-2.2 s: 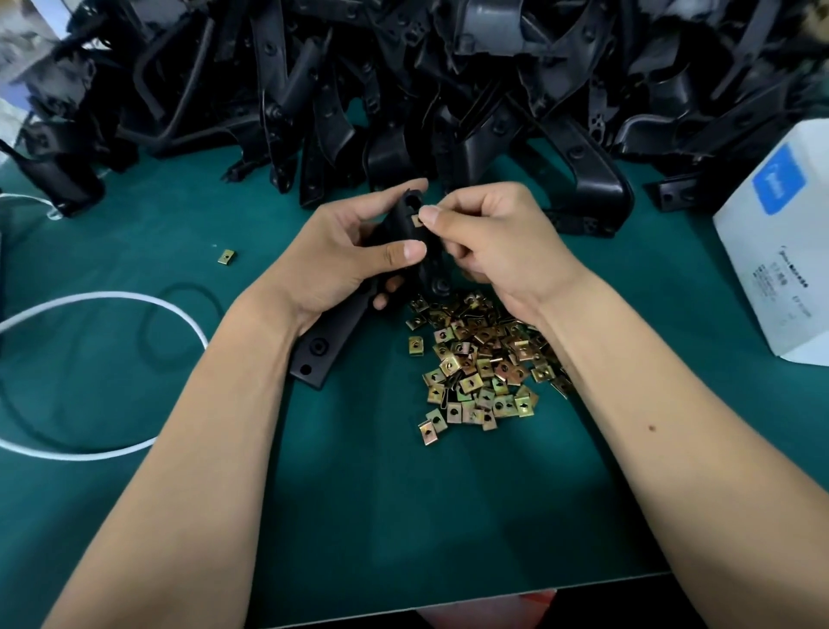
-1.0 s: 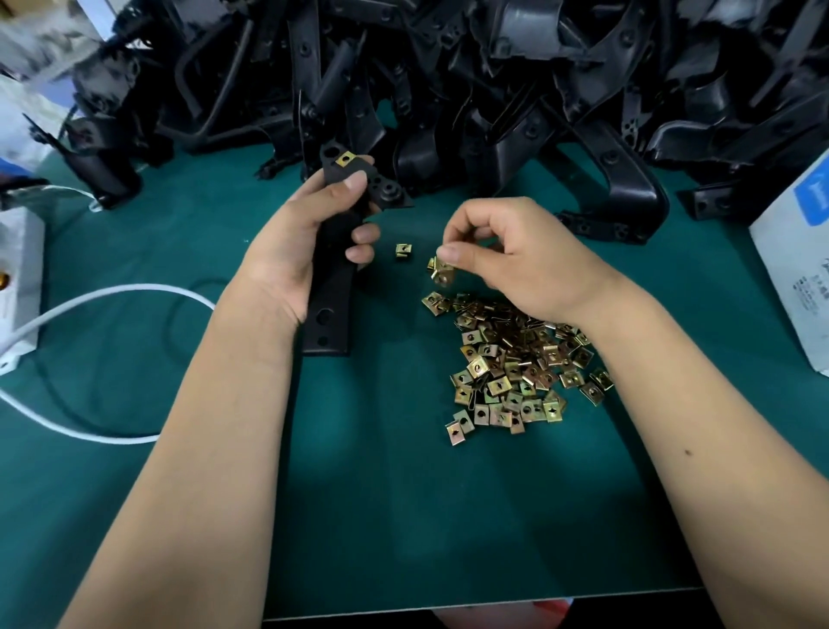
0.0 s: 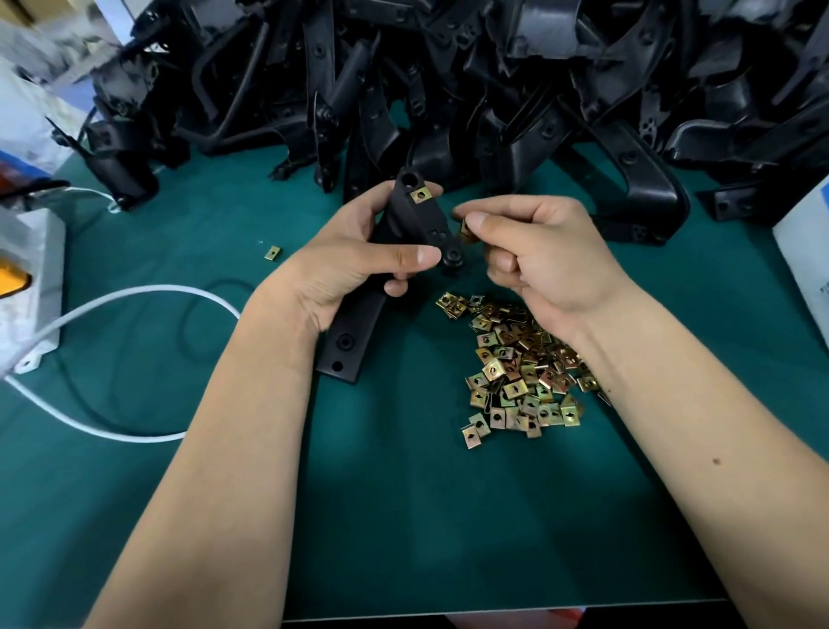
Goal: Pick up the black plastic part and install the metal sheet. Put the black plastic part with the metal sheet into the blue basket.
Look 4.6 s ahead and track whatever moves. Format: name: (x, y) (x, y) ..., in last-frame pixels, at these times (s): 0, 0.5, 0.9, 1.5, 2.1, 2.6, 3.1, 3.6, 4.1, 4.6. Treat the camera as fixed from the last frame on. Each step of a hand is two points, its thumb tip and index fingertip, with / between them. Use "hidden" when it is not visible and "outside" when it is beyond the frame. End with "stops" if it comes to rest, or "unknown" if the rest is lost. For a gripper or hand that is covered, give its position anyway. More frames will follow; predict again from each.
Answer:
black plastic bracket: (389, 246) (396, 246) (401, 242) (401, 253) (397, 256) (396, 252) (703, 217) outside outside hidden
brass metal clip: (466, 228) (465, 227) (463, 228) (456, 213) (451, 218) (449, 215) hidden hidden hidden hidden
left hand: (437, 259)/(439, 198) (450, 253)/(439, 196) (456, 253)/(439, 204) (435, 212)/(431, 191) (416, 194)/(414, 169) (415, 188)/(414, 167) (798, 114)/(785, 91) outside outside outside
right hand: (472, 226)/(458, 218) (472, 219)/(469, 218) (471, 222)/(469, 220) (454, 223)/(462, 212) (437, 228)/(448, 222) (431, 231)/(447, 215) (822, 150)/(793, 191) outside outside outside

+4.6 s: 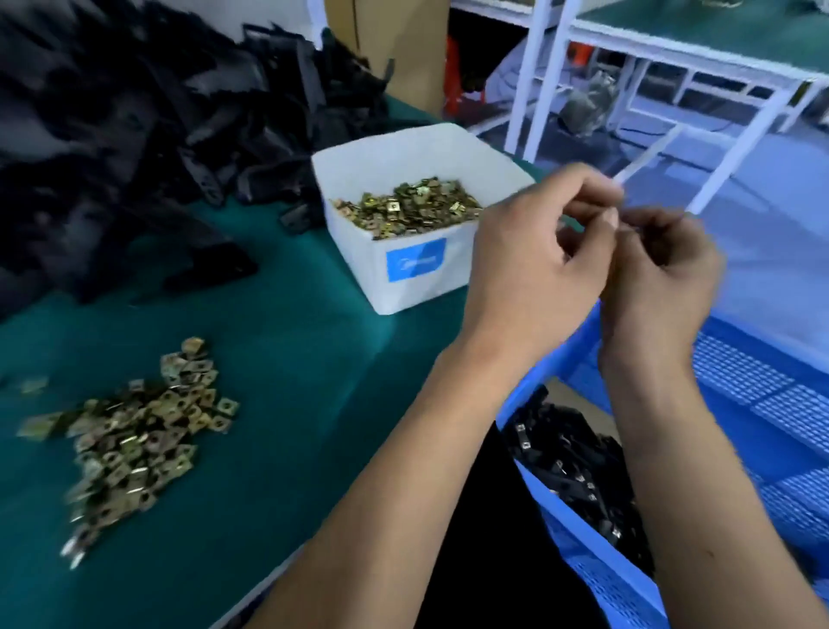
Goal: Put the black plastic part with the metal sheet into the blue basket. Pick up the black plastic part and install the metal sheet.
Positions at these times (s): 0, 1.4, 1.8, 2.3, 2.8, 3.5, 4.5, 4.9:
brass metal clip: hidden hidden hidden (52, 307) (3, 321) outside outside outside
left hand: (592, 219)/(606, 206) outside outside outside outside outside outside/(6, 341) outside
right hand: (612, 234)/(612, 225) outside (135, 318)/(114, 311) (59, 311)/(41, 307) (19, 321)/outside (10, 315)/outside outside outside/(14, 377)

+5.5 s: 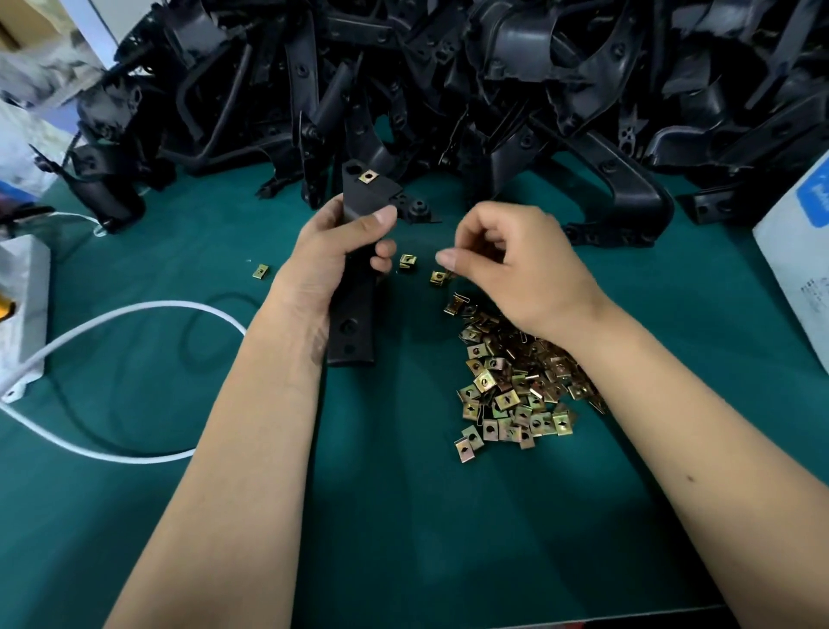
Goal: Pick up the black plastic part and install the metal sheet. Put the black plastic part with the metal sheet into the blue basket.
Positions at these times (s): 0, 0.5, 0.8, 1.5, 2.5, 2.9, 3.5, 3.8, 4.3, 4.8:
black plastic bracket: (359, 257) (369, 265) (371, 276) (376, 276) (393, 272) (440, 267) outside outside hidden hidden
brass metal clip: (368, 176) (398, 193) (403, 203) (411, 205) (433, 219) (473, 179) hidden hidden hidden hidden
brass metal clip: (447, 263) (457, 242) (452, 236) (448, 235) (451, 259) (506, 220) hidden hidden hidden hidden
left hand: (396, 217)/(371, 215) (416, 233)/(407, 214) (418, 256)/(412, 224) (429, 258)/(417, 225) (450, 271)/(435, 239) (459, 194)/(461, 207) outside outside outside outside
right hand: (439, 256)/(460, 261) (463, 253)/(459, 220) (462, 246)/(463, 216) (459, 242)/(453, 230) (453, 252)/(459, 228) (484, 230)/(498, 242) outside outside outside outside

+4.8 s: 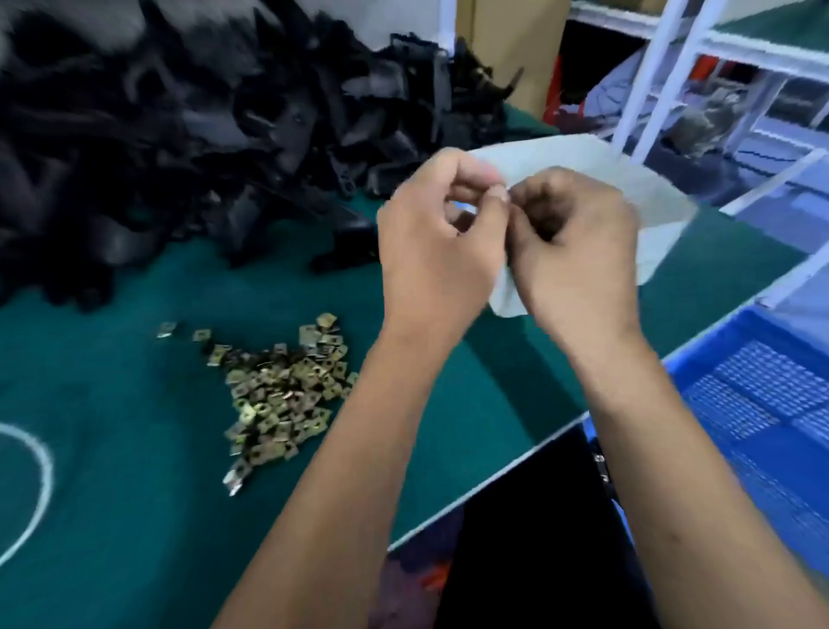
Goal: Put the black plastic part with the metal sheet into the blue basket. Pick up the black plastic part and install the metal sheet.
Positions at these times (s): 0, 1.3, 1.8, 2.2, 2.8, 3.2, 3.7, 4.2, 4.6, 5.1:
black plastic bracket: hidden (29, 233) (26, 290) (61, 299) (71, 297) (72, 296) (89, 297) (98, 293) (40, 306) (83, 310)
brass metal clip: hidden hidden hidden (170, 303) (154, 281) (164, 286) (171, 282) (172, 285) (126, 287) (161, 311)
brass metal clip: hidden hidden hidden hidden hidden hidden hidden hidden (213, 349) (182, 265)
left hand: (487, 200)/(495, 200) (117, 283)/(81, 257) (46, 292)/(56, 321) (113, 294)/(115, 278) (126, 294)/(131, 285) (127, 296)/(132, 283) (139, 293)/(142, 281) (168, 296)/(149, 279) (118, 292)/(91, 282) (140, 313)/(119, 290)
right hand: (510, 204)/(503, 215) (35, 144)/(85, 203) (152, 314)/(158, 278) (183, 306)/(180, 305) (166, 277)/(158, 284) (173, 283)/(174, 298) (182, 279)/(185, 297) (180, 286)/(186, 304) (219, 356)/(201, 346) (195, 272)/(177, 266)

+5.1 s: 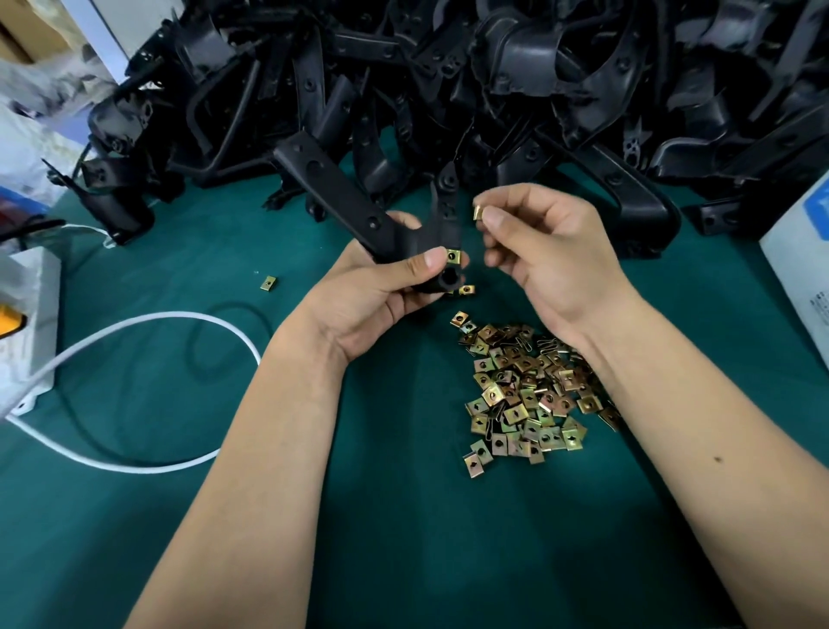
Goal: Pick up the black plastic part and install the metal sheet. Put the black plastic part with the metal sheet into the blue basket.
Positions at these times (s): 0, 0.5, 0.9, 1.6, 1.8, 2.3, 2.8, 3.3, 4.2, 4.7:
black plastic bracket: (391, 236) (400, 242) (414, 250) (490, 215) (762, 194) outside outside hidden hidden hidden
brass metal clip: (453, 257) (460, 271) (471, 289) hidden hidden hidden hidden hidden hidden hidden
brass metal clip: (478, 213) (471, 227) (473, 240) hidden hidden hidden hidden hidden hidden hidden
left hand: (442, 255)/(419, 224) (456, 270)/(431, 238) (466, 284)/(478, 270) (551, 272)/(569, 247) outside outside outside outside (325, 238)/(331, 238) (340, 180)/(385, 195)
right hand: (486, 223)/(475, 214) (476, 233)/(489, 210) (475, 245)/(487, 212) (542, 193)/(596, 181) outside outside outside outside (377, 224)/(365, 147) (401, 63)/(369, 104)

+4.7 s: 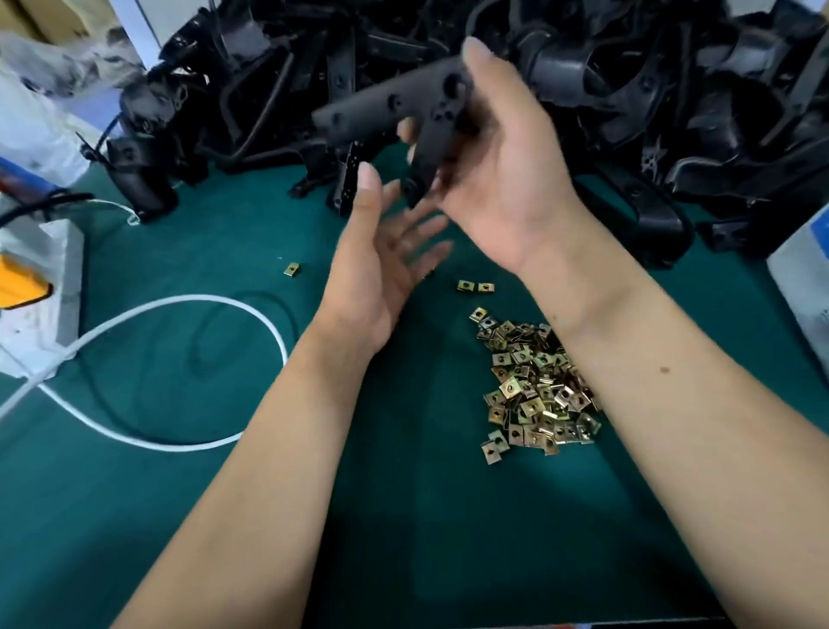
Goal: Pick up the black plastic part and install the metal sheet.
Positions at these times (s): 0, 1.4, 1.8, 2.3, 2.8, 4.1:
black plastic bracket: (414, 104) (408, 204) (419, 203) (432, 205) (426, 206) (383, 196)
brass metal clip: hidden (472, 232) (474, 230) (478, 227) (481, 231) (421, 214)
left hand: (376, 172)/(413, 191) (449, 241)/(449, 240) (461, 259)/(431, 218) (469, 265)/(446, 198) (464, 262)/(445, 204) (425, 250)/(396, 199)
right hand: (451, 63)/(415, 100) (469, 243)/(474, 229) (479, 239)/(475, 222) (490, 227)/(480, 235) (485, 244)/(488, 228) (462, 325)/(473, 316)

